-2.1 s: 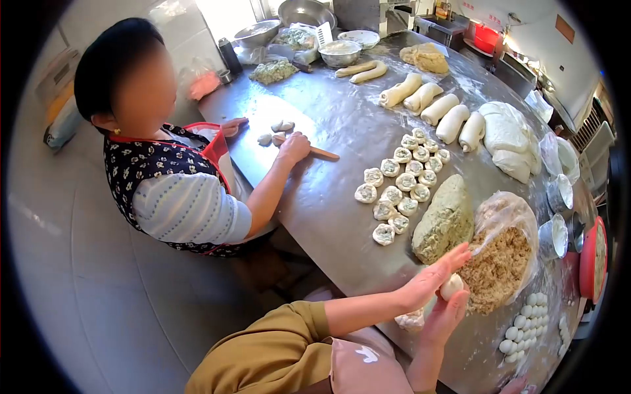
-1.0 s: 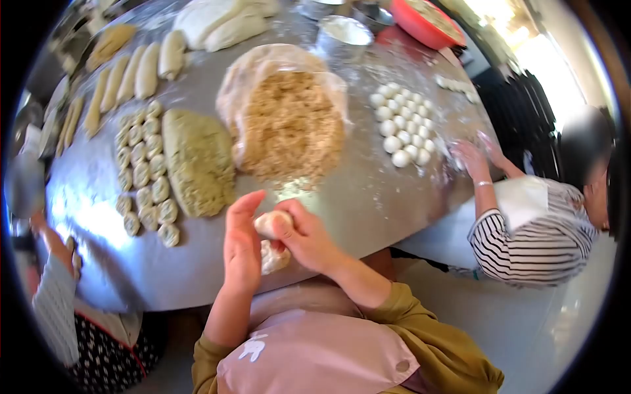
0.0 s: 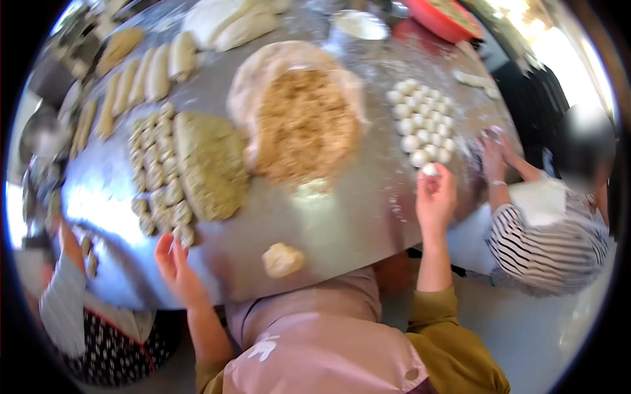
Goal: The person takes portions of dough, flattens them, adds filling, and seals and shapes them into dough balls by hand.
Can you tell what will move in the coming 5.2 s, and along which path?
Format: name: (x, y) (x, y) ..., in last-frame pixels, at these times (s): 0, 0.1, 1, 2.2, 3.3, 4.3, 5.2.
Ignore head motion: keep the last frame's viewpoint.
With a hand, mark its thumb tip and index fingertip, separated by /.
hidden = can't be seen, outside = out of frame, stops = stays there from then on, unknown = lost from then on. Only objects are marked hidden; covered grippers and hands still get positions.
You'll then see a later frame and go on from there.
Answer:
white filled dough piece: (184, 235) (184, 235) (192, 246) (257, 228) (258, 212) (259, 231) (266, 237)
pinch of brown filling: hidden hidden hidden (323, 151) (251, 212) hidden hidden
left hand: (175, 245)/(167, 236) (172, 244)/(153, 242) (180, 243)/(184, 229) (249, 222)/(256, 208) (257, 208)/(261, 197) (240, 223)/(265, 205) (250, 237)/(258, 216)
right hand: (421, 176)/(436, 166) (388, 175)/(399, 162) (202, 200)/(199, 192) (323, 154)/(331, 142) (265, 217)/(261, 208) (245, 254)/(238, 208) (257, 241)/(256, 187)

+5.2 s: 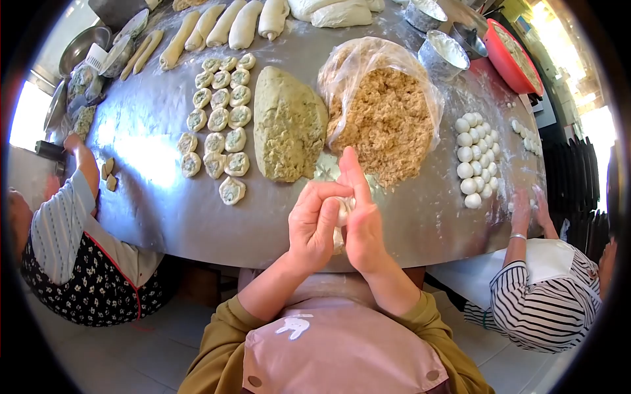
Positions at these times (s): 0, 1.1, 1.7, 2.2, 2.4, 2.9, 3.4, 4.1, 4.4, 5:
white filled dough piece: (344, 210) hidden (320, 214) (295, 225) (290, 228) (313, 214) (467, 208) (482, 201) stops
white filled dough piece: (232, 190) (232, 190) (232, 190) (232, 190) (232, 190) (232, 190) (232, 190) (232, 190) (232, 190) (243, 207)
left hand: (336, 204)/(347, 186) (293, 169)/(316, 203) (326, 217)/(323, 208) (311, 208)/(322, 207) (263, 180)/(283, 210) (268, 184)/(306, 162) (322, 193)/(340, 183) (319, 205)/(327, 197) (234, 194)/(209, 184) (240, 197)/(243, 187)
right hand: (359, 207)/(354, 158) (333, 214)/(346, 166) (316, 221)/(322, 200) (356, 219)/(358, 212) (317, 254)/(317, 237) (326, 214)/(316, 203) (471, 205)/(472, 203) (492, 191)/(486, 202) (439, 190)/(443, 179) (314, 143)/(316, 125)

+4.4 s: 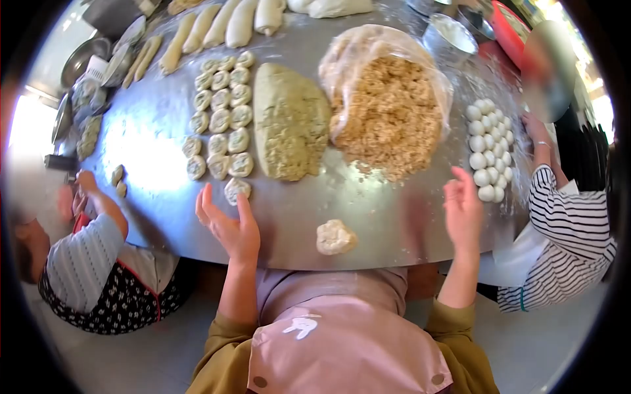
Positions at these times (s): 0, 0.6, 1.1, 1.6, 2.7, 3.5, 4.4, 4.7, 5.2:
white filled dough piece: (238, 191) (248, 207) (291, 202) (309, 199) (346, 186) (336, 191) (346, 208) (349, 209) (350, 191)
pinch of green filling: hidden (314, 136) (319, 170) (311, 199) hidden hidden hidden hidden hidden
left hand: (237, 195)/(212, 186) (243, 198)/(247, 187) (287, 189)/(298, 182) (308, 188)/(315, 176) (344, 175)/(355, 165) (331, 182)/(343, 170) (341, 196)/(358, 187) (344, 195)/(358, 186) (349, 183)/(360, 175)
right hand: (450, 183)/(454, 172) (317, 139)/(318, 120) (331, 174)/(323, 175) (387, 165)/(404, 149) (361, 186)/(360, 175) (372, 179)/(374, 167) (372, 193)/(377, 173) (385, 174)/(391, 172) (370, 193)/(373, 180)

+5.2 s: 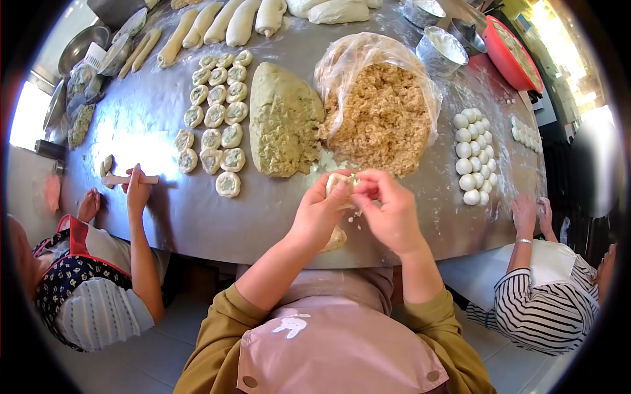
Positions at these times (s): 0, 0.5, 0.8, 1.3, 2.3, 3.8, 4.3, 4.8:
white filled dough piece: (341, 189) (355, 191) (365, 192) (385, 195) hidden (324, 225) (315, 209) (361, 208)
left hand: (341, 181)/(350, 174) (339, 195)/(347, 181) (346, 188)/(358, 175) (342, 189)/(351, 168) (357, 261)/(376, 224) (264, 175)/(274, 199) (302, 189)/(324, 172) (324, 195)/(353, 168)
right hand: (361, 192)/(364, 178) (332, 225)/(340, 186) (352, 181)/(354, 170) (382, 162)/(361, 145) (327, 182)/(342, 145) (324, 239)/(347, 192) (329, 206)/(310, 194) (358, 205)/(347, 200)

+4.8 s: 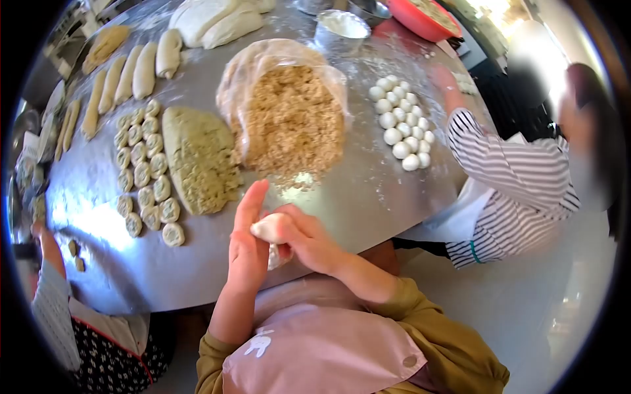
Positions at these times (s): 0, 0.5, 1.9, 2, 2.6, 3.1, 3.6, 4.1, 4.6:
white filled dough piece: (270, 228) (422, 175) stops
white filled dough piece: (174, 234) (174, 234) (182, 239) (182, 243) (208, 235) (208, 223) (187, 232) (197, 228) (196, 234)
pinch of green filling: hidden hidden hidden (196, 193) (218, 201) (220, 217) (188, 227) (198, 229) (195, 234)
left hand: (232, 228)/(260, 188) (242, 224)/(247, 208) (183, 234)/(176, 235) (179, 236)/(178, 228) (200, 230)/(207, 218) (208, 220)/(210, 204) (178, 233)/(185, 211) (198, 224)/(201, 210) (192, 233)/(195, 218)
right hand: (281, 219)/(273, 216) (415, 178)/(430, 173) (197, 207)/(187, 179) (197, 208)/(193, 188) (226, 204)/(226, 199) (220, 223)/(221, 213) (182, 179)/(177, 155) (213, 234)/(197, 223) (191, 184)/(190, 155)

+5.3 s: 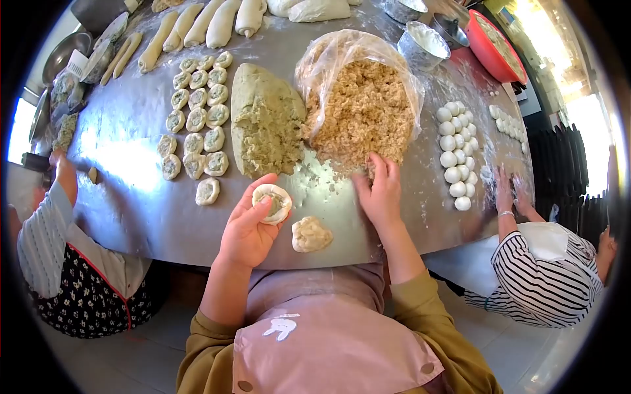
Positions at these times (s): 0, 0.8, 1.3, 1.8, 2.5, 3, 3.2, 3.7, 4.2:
white filled dough piece: (272, 204) (311, 204) (325, 187) (314, 184) (315, 192) (320, 199) (315, 198) (321, 205) hidden
pinch of green filling: (273, 204) (312, 204) hidden hidden hidden hidden hidden hidden hidden
left hand: (260, 197)/(274, 178) (308, 195)/(319, 186) (323, 178)/(330, 169) (306, 175)/(321, 166) (308, 180)/(323, 174) (325, 195)/(333, 177) (318, 196)/(331, 178) (315, 194)/(318, 178) (292, 226)/(297, 157)
right hand: (351, 182)/(373, 157) (365, 174)/(370, 168) (336, 192)/(339, 170) (341, 184)/(357, 149) (337, 196)/(350, 156) (320, 212)/(318, 184) (319, 201)/(317, 185) (348, 184)/(327, 151) (331, 184)/(323, 178)

